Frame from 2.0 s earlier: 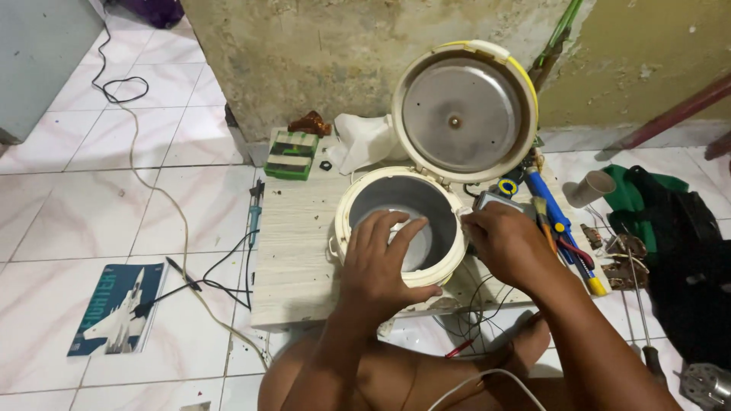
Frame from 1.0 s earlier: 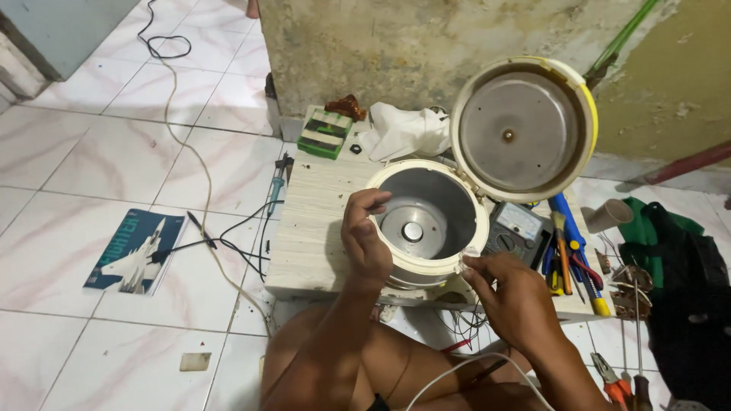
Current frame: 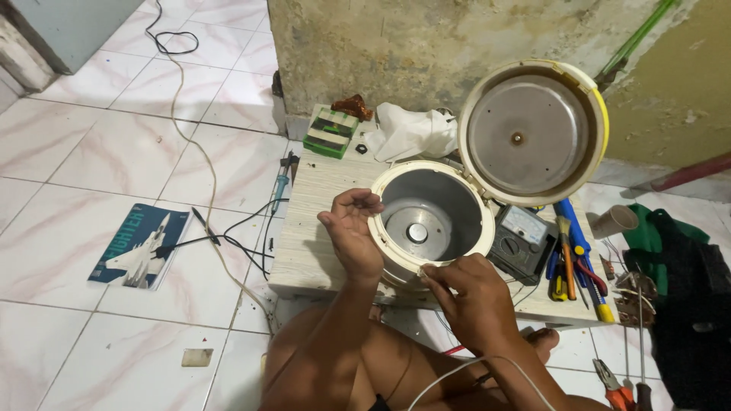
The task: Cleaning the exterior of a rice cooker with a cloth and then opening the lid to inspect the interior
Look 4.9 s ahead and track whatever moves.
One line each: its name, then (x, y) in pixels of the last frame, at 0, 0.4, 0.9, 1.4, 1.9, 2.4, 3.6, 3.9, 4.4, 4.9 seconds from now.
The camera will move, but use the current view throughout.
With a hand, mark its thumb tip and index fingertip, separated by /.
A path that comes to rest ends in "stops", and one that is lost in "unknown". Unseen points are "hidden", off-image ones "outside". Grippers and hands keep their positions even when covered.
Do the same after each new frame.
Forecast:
small wad of white cloth: (425, 271) (419, 270) (389, 249) (388, 250) (446, 269) (485, 250) (475, 259) (431, 267) (469, 250) (394, 253)
left hand: (321, 217)/(366, 193) (314, 207)/(360, 188) (336, 197)/(369, 189) (375, 192)/(396, 197) (377, 193)/(396, 194) (378, 194)/(397, 193) (379, 196)/(397, 198) (374, 199)/(394, 197) (342, 179)/(362, 177) (364, 184)/(372, 182)
right hand: (426, 280)/(425, 269) (424, 278)/(421, 265) (395, 248)/(394, 241) (403, 257)/(405, 263) (459, 278)/(448, 271) (498, 258)/(497, 257) (476, 262)/(479, 257) (433, 277)/(431, 271) (470, 263)/(473, 253) (402, 263)/(398, 260)

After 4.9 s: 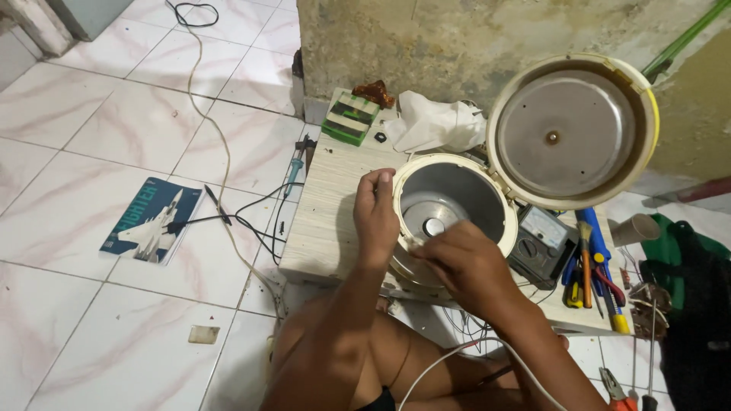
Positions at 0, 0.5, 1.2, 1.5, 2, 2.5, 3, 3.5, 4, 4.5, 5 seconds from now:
cream rice cooker with hinged lid: (452, 204) (452, 204) (451, 206) (453, 206) (461, 212) (462, 216) (463, 217) (472, 207) (472, 212) (474, 212) (493, 220)
small wad of white cloth: (411, 247) (411, 243) (496, 250) (510, 225) (509, 181) (504, 181) (522, 244) (524, 205) (520, 250) (498, 270) (521, 290)
left hand: (384, 174)/(391, 172) (405, 186)/(392, 172) (405, 185)/(391, 169) (405, 189)/(388, 167) (408, 214)/(395, 189) (412, 217)/(384, 189) (413, 221)/(389, 190) (428, 233)/(404, 199) (425, 232)/(404, 202) (428, 232)/(402, 201) (525, 314)/(519, 289)
right hand: (419, 257)/(415, 254) (423, 260)/(419, 255) (499, 258)/(495, 249) (509, 230)/(514, 221) (509, 184)/(512, 181) (504, 181)/(504, 181) (520, 252)/(524, 244) (523, 208)/(529, 203) (520, 255)/(527, 247) (507, 276)/(505, 265) (533, 297)/(527, 282)

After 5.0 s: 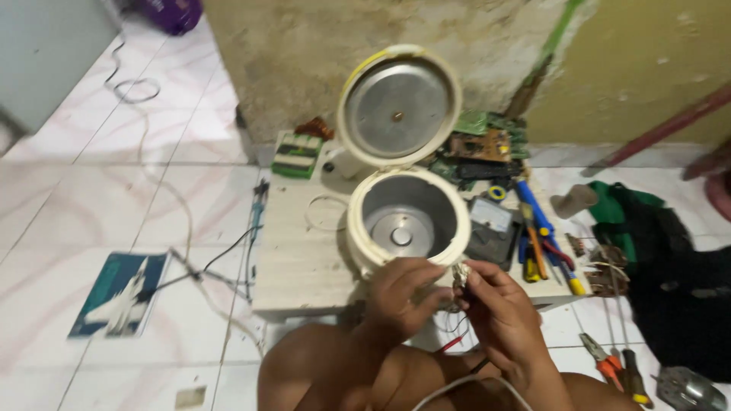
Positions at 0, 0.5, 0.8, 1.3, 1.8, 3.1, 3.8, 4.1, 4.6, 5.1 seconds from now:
cream rice cooker with hinged lid: (408, 216) (402, 217) (412, 214) (414, 212) (416, 209) (428, 221) stops
small wad of white cloth: (460, 274) (370, 246) (353, 229) (353, 195) hidden (371, 276) (396, 279) (385, 268) hidden hidden
left hand: (450, 291)/(442, 270) (371, 250)/(378, 241) (353, 236)/(347, 226) (356, 195)/(351, 195) (371, 168)/(367, 175) (360, 283)/(364, 284) (385, 297)/(399, 283) (372, 280)/(384, 265) (410, 287)/(419, 281) (376, 304)/(392, 278)
right hand: (470, 277)/(465, 266) (449, 275)/(452, 254) (443, 277)/(445, 252) (434, 280)/(433, 249) (427, 280)/(428, 251) (428, 290)/(445, 257) (431, 289)/(444, 258) (432, 289)/(447, 258) (430, 291)/(442, 258) (424, 290)/(443, 256)

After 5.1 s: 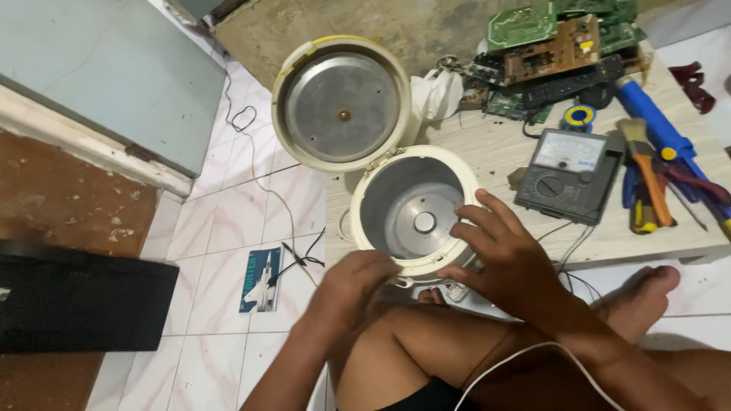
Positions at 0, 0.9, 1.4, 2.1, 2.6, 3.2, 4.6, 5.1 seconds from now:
small wad of white cloth: hidden hidden hidden (387, 264) (362, 250) (372, 252) (364, 246) (373, 254)
left hand: (390, 294)/(397, 268) (388, 279)/(403, 274) (406, 283)/(413, 274) (372, 281)/(384, 274) (351, 252)/(361, 245) (366, 260)/(370, 254) (356, 256)/(362, 247) (362, 264)/(374, 255)

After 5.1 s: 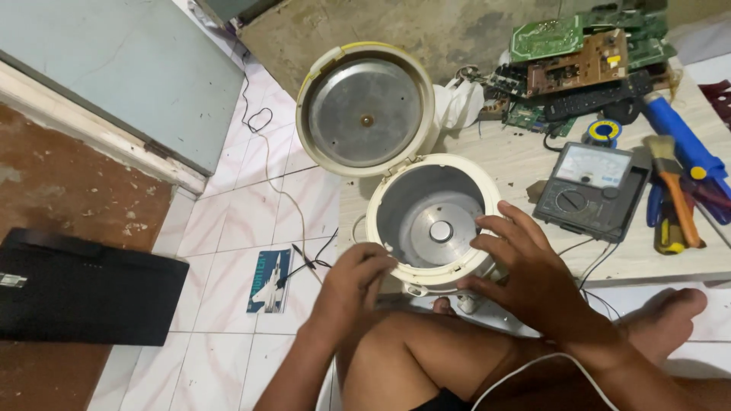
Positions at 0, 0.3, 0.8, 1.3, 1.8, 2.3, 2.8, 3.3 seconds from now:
small wad of white cloth: (393, 260) (390, 257) (392, 264) (395, 272) (374, 201) (378, 237) (391, 262) (382, 265)
left hand: (381, 270)/(393, 261) (384, 262)/(387, 255) (388, 268)/(392, 266) (390, 273)/(395, 268) (365, 206)/(369, 198) (375, 246)/(377, 241) (380, 275)/(382, 264) (371, 267)/(373, 258)

